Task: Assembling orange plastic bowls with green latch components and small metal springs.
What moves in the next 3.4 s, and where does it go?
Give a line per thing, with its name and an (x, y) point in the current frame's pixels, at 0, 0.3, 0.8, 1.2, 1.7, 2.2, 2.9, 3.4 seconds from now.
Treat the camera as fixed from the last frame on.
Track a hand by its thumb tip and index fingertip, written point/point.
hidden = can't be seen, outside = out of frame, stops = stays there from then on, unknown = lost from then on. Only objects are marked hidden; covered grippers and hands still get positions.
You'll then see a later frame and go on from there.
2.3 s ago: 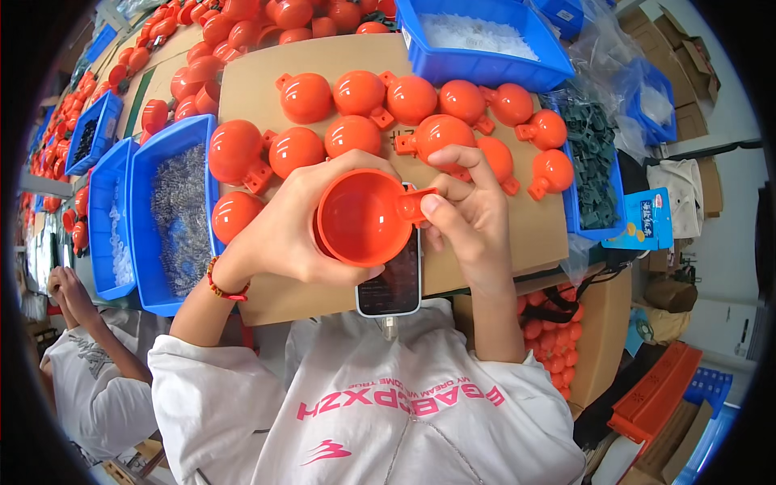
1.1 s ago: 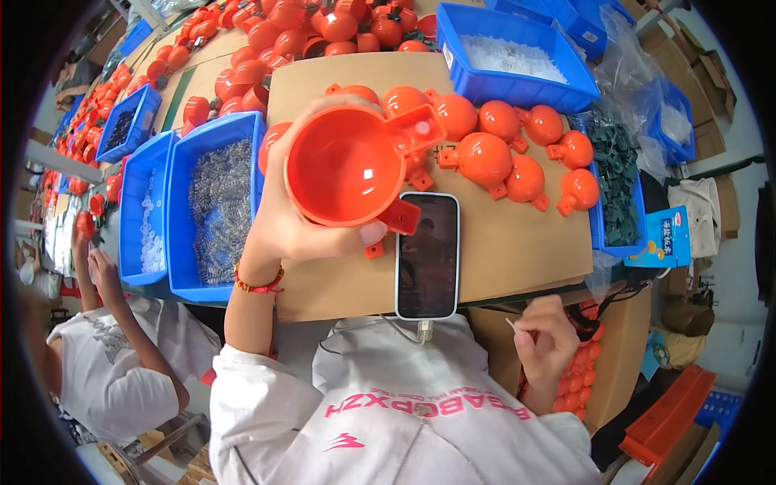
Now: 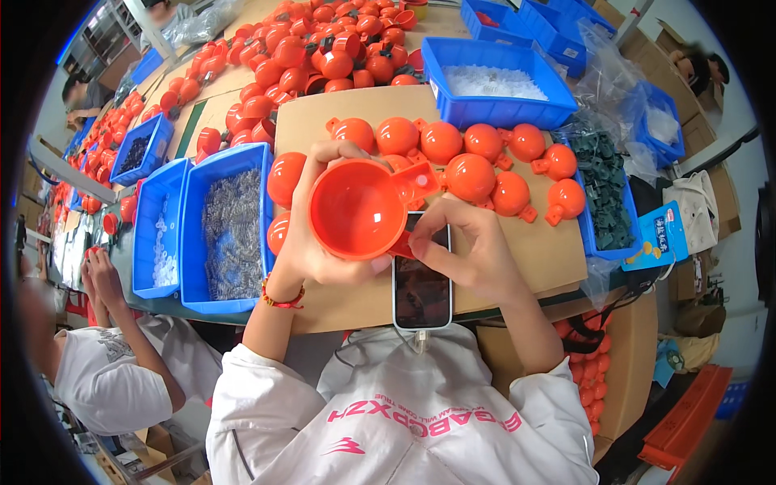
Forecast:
orange plastic bowl: (359, 210) (352, 203) (364, 159) (348, 176) (362, 197) (348, 201) (335, 190) (346, 192)
orange plastic bowl: (398, 246) (397, 238) (395, 214) (351, 213) hidden hidden hidden hidden
left hand: (387, 264)/(357, 154) (384, 261)/(347, 144) (387, 212)/(374, 122) (373, 215)/(346, 138) (383, 238)/(357, 167) (372, 241)/(344, 174) (359, 224)/(324, 159) (372, 231)/(337, 161)
right hand: (418, 247)/(420, 245) (410, 238)/(410, 213) (411, 222)/(411, 200) (512, 206)/(503, 202) (600, 206)/(604, 200) (605, 199)/(607, 196) (493, 457)/(442, 483) (490, 454)/(423, 463)

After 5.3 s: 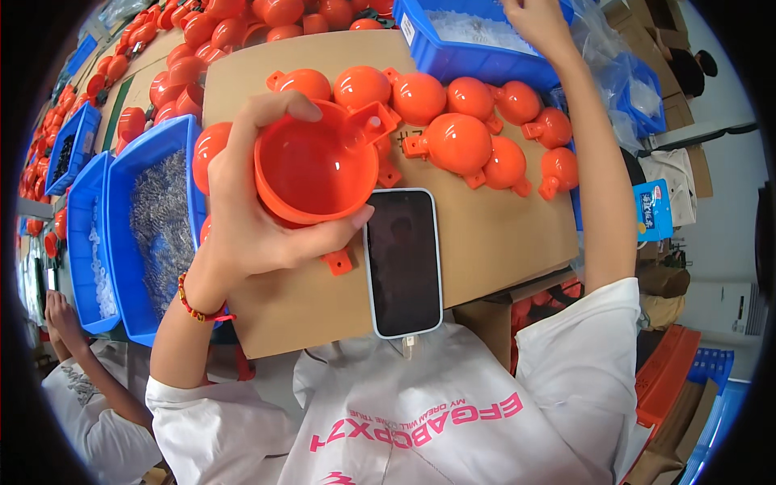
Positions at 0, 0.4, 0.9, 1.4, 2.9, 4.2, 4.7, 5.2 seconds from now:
orange plastic bowl: (315, 164) (329, 185) (340, 192) (348, 203) (355, 215) (346, 201) (346, 192) (338, 187)
small metal spring: hidden (480, 216) (470, 229) (464, 263) (472, 214) (422, 171) (426, 166) (422, 154)
small metal spring: hidden hidden hidden hidden hidden hidden (444, 247) (395, 253)
left hand: (353, 212)/(312, 114) (360, 233)/(328, 135) (370, 248)/(340, 144) (372, 259)/(351, 156) (375, 269)/(361, 170) (377, 269)/(351, 145) (384, 266)/(351, 143) (376, 255)/(343, 129)
right hand: outside (485, 223)/(485, 210) (503, 225)/(507, 214) (476, 264)/(478, 255) (485, 236)/(486, 209) (448, 259)/(448, 245) (458, 244)/(462, 239) (405, 258)/(413, 252)

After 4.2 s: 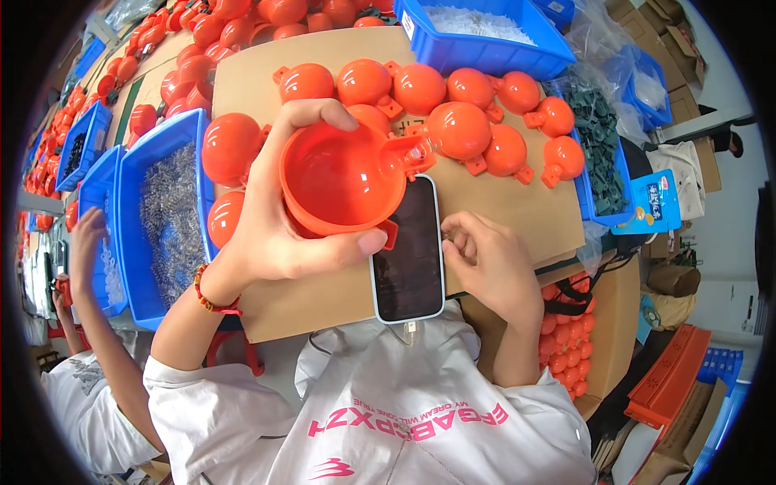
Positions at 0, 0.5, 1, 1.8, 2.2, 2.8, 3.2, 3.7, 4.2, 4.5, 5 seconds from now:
orange plastic bowl: (343, 176) (343, 167) (335, 161) (275, 123) (274, 118) (280, 125) (286, 132) (281, 141) (290, 144) (299, 140) (296, 139)
orange plastic bowl: hidden hidden (371, 238) (334, 190) (331, 184) (336, 189) (341, 191) (342, 197) (347, 202) (353, 202) (346, 204)
small metal spring: (420, 152) (422, 146) (418, 133) (359, 67) (351, 65) (355, 80) (361, 88) (350, 101) (360, 104) (374, 99) (372, 97)
small metal spring: hidden (446, 231) (394, 232) (366, 182) (363, 175) (366, 183) (372, 186) (372, 196) stops
left hand: (374, 243)/(349, 125) (379, 238)/(349, 122) (370, 224)/(340, 109) (327, 169)/(287, 73) (321, 162)/(283, 76) (327, 173)/(293, 87) (329, 182)/(295, 93) (328, 192)/(283, 90) (333, 196)/(287, 86) (338, 193)/(304, 86) (333, 189)/(304, 83)
right hand: (451, 245)/(451, 232) (459, 228)/(463, 223) (404, 238)/(411, 230) (566, 171)/(560, 163) (501, 185)/(517, 146) (503, 185)/(521, 153) (501, 186)/(523, 155) (594, 134)/(597, 120) (578, 131)/(587, 97) (584, 139)/(590, 117) (570, 132)/(587, 120)

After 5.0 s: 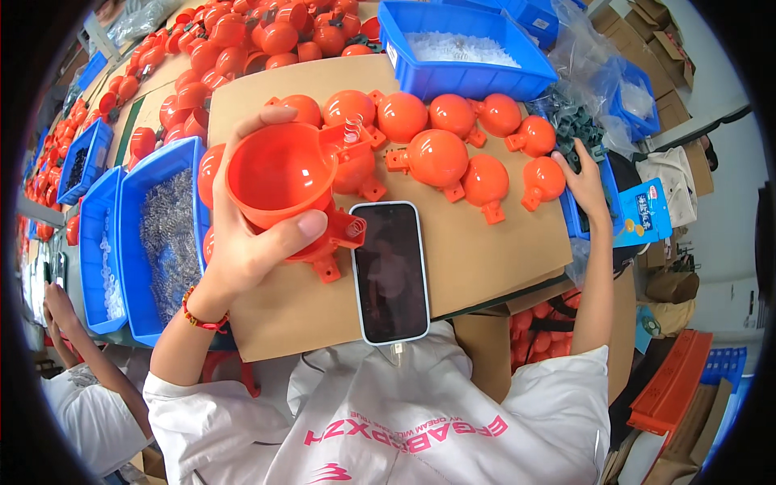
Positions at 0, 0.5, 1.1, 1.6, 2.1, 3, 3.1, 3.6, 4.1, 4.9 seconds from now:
orange plastic bowl: (281, 172) (286, 174) (286, 179) (290, 183) (289, 183) (325, 221) (328, 221) (331, 219) (325, 219) (295, 200)
orange plastic bowl: (327, 233) (335, 234) (341, 234) (342, 236) (344, 236) hidden hidden hidden hidden (326, 270)
green plastic latch: hidden hidden hidden (520, 221) (516, 239) (452, 192) (437, 181) (422, 189) (407, 190) (399, 192)
small metal spring: (353, 130) (359, 131) (363, 134) (366, 139) (366, 143) (400, 196) (399, 198) (393, 202) hidden hidden
small metal spring: (355, 228) (357, 231) (358, 234) (359, 236) (361, 237) (368, 276) hidden hidden hidden (357, 277)
left hand: (314, 219)/(289, 119) (320, 222)/(294, 119) (322, 230)/(290, 118) (326, 238)/(293, 118) (324, 236)/(295, 123) (353, 289)/(345, 162) (358, 289)/(352, 165) (359, 300)/(349, 158) (356, 312)/(348, 160) (311, 266)/(291, 155)
right hand: (555, 151)/(572, 137) (584, 136)/(594, 137) (437, 224)/(452, 198) (500, 232)/(516, 194) (509, 251)/(521, 227) (439, 227)/(438, 151) (425, 223)/(414, 148) (415, 224)/(399, 156) (404, 235)/(386, 163) (378, 226)/(346, 185)

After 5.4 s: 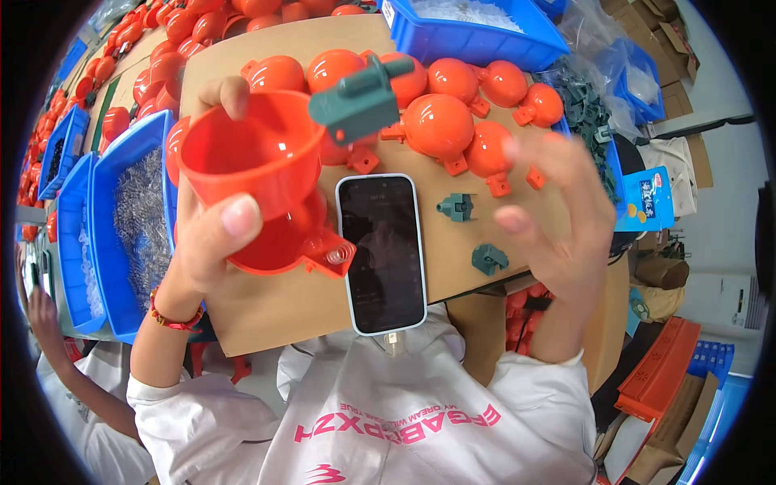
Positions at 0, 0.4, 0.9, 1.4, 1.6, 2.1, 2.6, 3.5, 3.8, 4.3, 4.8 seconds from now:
orange plastic bowl: (252, 152) (262, 141) (276, 153) (291, 159) (299, 160) (338, 181) (347, 169) (274, 147) (242, 92) (331, 29) outside
orange plastic bowl: (281, 238) (284, 234) (289, 250) (295, 264) (295, 272) (290, 241) (306, 224) (241, 217) (281, 204) (342, 155) hidden
green plastic latch: (359, 102) (358, 93) (367, 106) (369, 119) (367, 122) (382, 153) (360, 147) (275, 113) (291, 43) (431, 17) hidden
green plastic latch: (489, 258) (482, 252) (471, 238) (466, 242) (454, 239) (424, 271) (406, 272) (378, 243) (353, 199) (413, 175) hidden
left hand: (251, 217)/(250, 108) (260, 196)/(258, 97) (270, 210)/(263, 100) (299, 222)/(278, 105) (319, 226)/(287, 102) (362, 252)/(315, 135) (378, 245)/(317, 146) (340, 235)/(254, 94) (283, 96)/(233, 45) (386, 28)/(357, 18) outside
right hand: (471, 224)/(492, 153) (491, 271)/(495, 247) (485, 261)/(475, 253) (460, 249)/(465, 215) (451, 254)/(457, 212) (406, 294)/(410, 226) (393, 289)/(403, 231) (353, 255)/(354, 202) (334, 208)/(318, 170) (386, 180)/(382, 133) (549, 134)/(558, 111)

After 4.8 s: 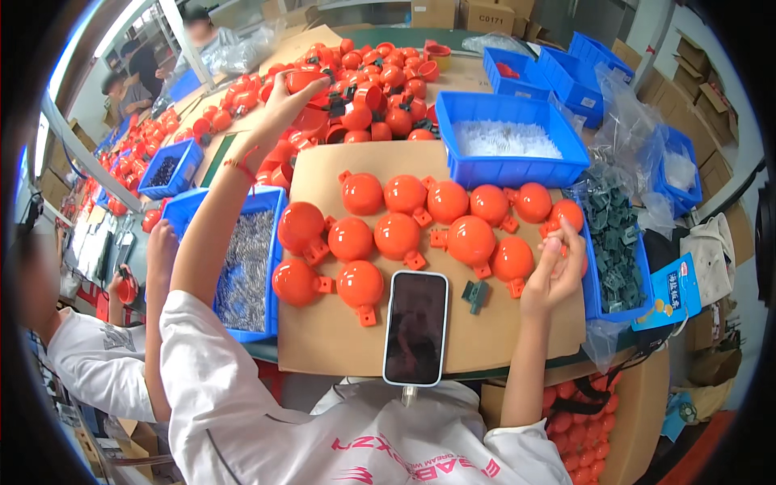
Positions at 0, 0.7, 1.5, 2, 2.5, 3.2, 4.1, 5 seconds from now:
orange plastic bowl: (303, 79) (342, 131) stops
orange plastic bowl: (301, 226) (319, 217) (331, 206) (385, 219) (345, 241) (364, 230) (374, 242) (373, 236)
orange plastic bowl: (309, 249) (318, 244) (321, 249) (411, 220) (368, 220) (321, 208) (328, 229) (334, 229)
left hand: (355, 78)/(327, 70) (326, 233)/(331, 191) (335, 230)/(347, 180) (405, 258)/(399, 176) (384, 280)/(366, 157) (347, 248)/(343, 189) (362, 257)/(353, 193) (368, 252)/(353, 192)
right hand: (566, 244)/(574, 224) (555, 245)/(553, 232) (502, 264)/(528, 232) (417, 203)/(409, 167) (388, 210)/(394, 207) (384, 230)/(377, 217) (392, 226)/(385, 197) (544, 147)/(549, 143)

